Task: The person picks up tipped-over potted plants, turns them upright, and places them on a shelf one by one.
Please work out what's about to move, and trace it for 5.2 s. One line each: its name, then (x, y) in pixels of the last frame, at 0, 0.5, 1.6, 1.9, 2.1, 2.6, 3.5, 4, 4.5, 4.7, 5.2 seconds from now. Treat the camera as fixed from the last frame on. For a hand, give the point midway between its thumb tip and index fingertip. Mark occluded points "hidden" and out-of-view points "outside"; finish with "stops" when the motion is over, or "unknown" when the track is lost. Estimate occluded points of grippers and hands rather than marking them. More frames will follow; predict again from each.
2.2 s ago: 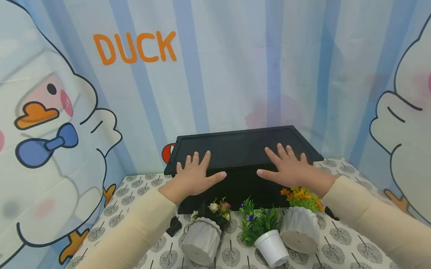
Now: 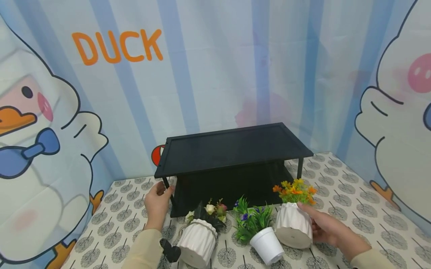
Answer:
yellow and orange flowers in white ribbed pot: (294, 214) (294, 214) (294, 214) (297, 214) (301, 211) (304, 204) (300, 214) (304, 222) stops
right hand: (293, 206) (292, 207) (292, 207) (295, 208) (298, 207) (301, 204) (300, 212) (299, 220) (300, 221) (299, 222) (302, 225)

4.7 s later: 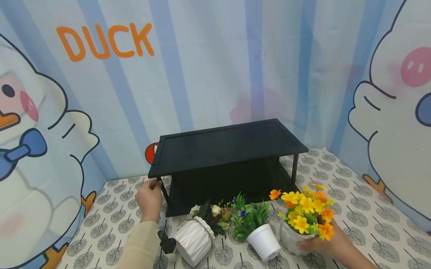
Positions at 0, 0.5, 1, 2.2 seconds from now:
yellow and orange flowers in white ribbed pot: (302, 220) (302, 219) (304, 216) (301, 141)
right hand: (295, 218) (297, 221) (299, 218) (296, 149)

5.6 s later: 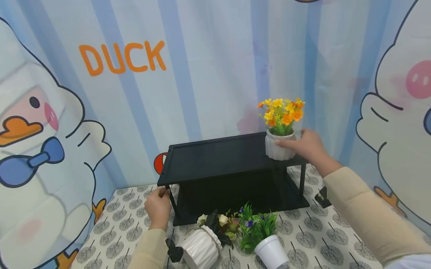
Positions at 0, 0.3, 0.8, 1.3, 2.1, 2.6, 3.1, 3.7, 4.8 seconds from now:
purple flowers in small smooth white pot: (263, 238) (263, 238) (263, 238) (263, 238) (263, 238) (262, 237) (264, 237) (267, 217) (267, 230)
right hand: (283, 135) (282, 145) (278, 169) (273, 206) (264, 231) (262, 236) (263, 234) (266, 215) (262, 227)

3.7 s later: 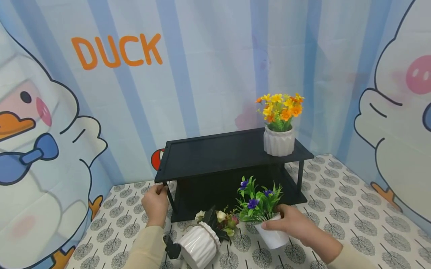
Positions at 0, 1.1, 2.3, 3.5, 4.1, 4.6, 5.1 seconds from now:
purple flowers in small smooth white pot: (265, 214) (265, 226) (266, 228) (257, 193) (250, 156) (243, 140) (241, 137)
right hand: (264, 211) (260, 224) (260, 226) (256, 199) (251, 162) (249, 147) (244, 144)

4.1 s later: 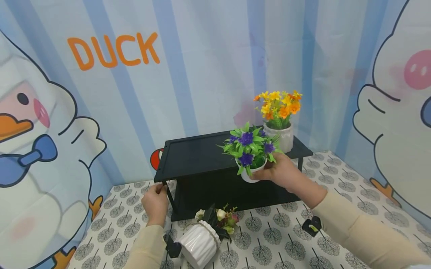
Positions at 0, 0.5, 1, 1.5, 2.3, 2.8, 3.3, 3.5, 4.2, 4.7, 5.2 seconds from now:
purple flowers in small smooth white pot: (249, 154) (242, 138) (239, 135) (242, 134) stops
left hand: (168, 181) (168, 181) (168, 181) (168, 182) (168, 182) (168, 182) (168, 181) (168, 182) (166, 182) (170, 190) (180, 197)
right hand: (250, 161) (248, 145) (243, 142) (245, 141) (245, 141) (244, 142) (249, 140) (256, 142) (283, 148) (302, 155) (304, 162)

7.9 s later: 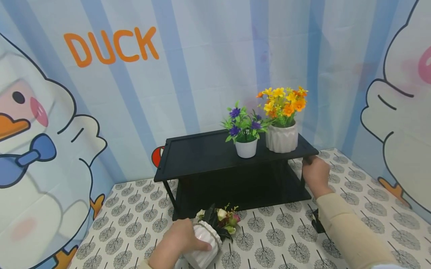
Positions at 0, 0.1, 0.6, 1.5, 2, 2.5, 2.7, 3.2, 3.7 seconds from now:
cream and pink roses in white ribbed pot: (208, 234) (208, 234) (208, 234) (211, 233) (220, 229) (219, 232) (215, 233) (203, 235) (197, 239)
left hand: (202, 233) (202, 232) (203, 233) (205, 236) (211, 227) (206, 230) (204, 232) (195, 237) (190, 242)

